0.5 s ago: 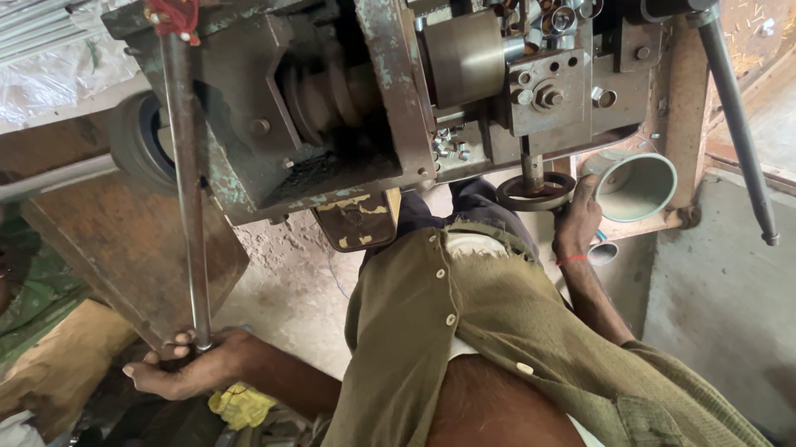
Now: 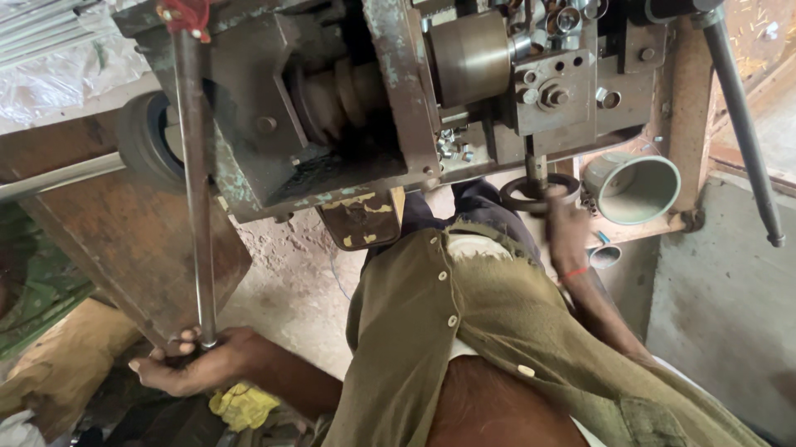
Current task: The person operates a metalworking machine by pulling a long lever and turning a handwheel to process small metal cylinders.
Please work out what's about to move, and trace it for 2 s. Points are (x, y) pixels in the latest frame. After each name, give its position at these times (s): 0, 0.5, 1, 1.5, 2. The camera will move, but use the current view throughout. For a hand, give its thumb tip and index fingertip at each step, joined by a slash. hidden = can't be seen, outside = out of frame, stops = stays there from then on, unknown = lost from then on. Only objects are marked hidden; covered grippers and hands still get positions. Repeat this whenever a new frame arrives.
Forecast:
right hand: (549, 193)/(538, 192) (525, 224)/(518, 223) (532, 215)/(526, 223) (563, 190)/(543, 190) (598, 177)/(560, 196)

